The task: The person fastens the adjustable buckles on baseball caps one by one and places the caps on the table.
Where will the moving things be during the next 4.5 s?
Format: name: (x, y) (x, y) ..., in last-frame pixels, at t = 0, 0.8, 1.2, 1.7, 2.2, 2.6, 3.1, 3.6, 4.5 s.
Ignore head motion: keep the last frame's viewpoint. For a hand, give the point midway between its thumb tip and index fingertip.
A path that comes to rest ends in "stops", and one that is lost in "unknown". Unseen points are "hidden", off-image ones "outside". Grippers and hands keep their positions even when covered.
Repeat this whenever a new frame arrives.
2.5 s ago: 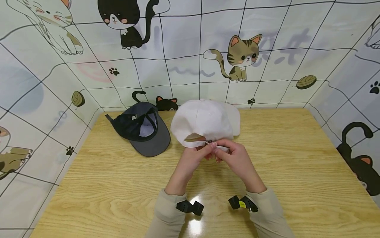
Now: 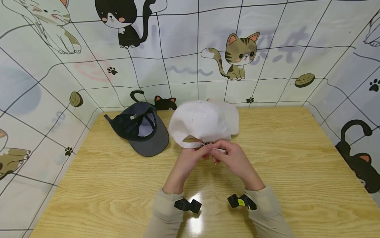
white baseball cap: (200, 122) (199, 119) (199, 117) stops
left hand: (213, 148) (213, 145) (213, 143) (213, 144) (211, 138) (205, 131) (196, 128) (189, 127) (215, 141)
right hand: (213, 152) (215, 151) (217, 150) (217, 146) (213, 146) (217, 144) (219, 144) (221, 145) (217, 145)

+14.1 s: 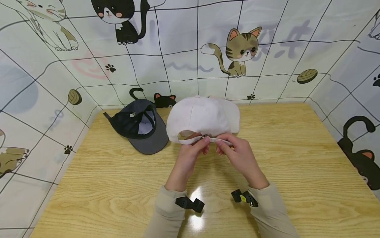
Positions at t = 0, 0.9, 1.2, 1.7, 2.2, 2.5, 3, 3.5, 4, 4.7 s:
left hand: (211, 139) (207, 136) (207, 136) (207, 136) (211, 138) (210, 140) (211, 140) (212, 141) (209, 139) (220, 141)
right hand: (218, 143) (218, 143) (218, 143) (218, 143) (220, 142) (219, 142) (219, 143) (219, 143) (226, 139) (229, 131)

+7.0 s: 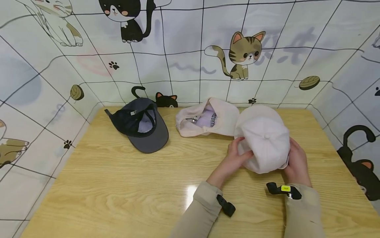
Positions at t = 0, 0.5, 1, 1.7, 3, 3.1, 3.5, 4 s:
left hand: (251, 144) (260, 147) (264, 149) (229, 144) (197, 138) (196, 137) (195, 136) (182, 133)

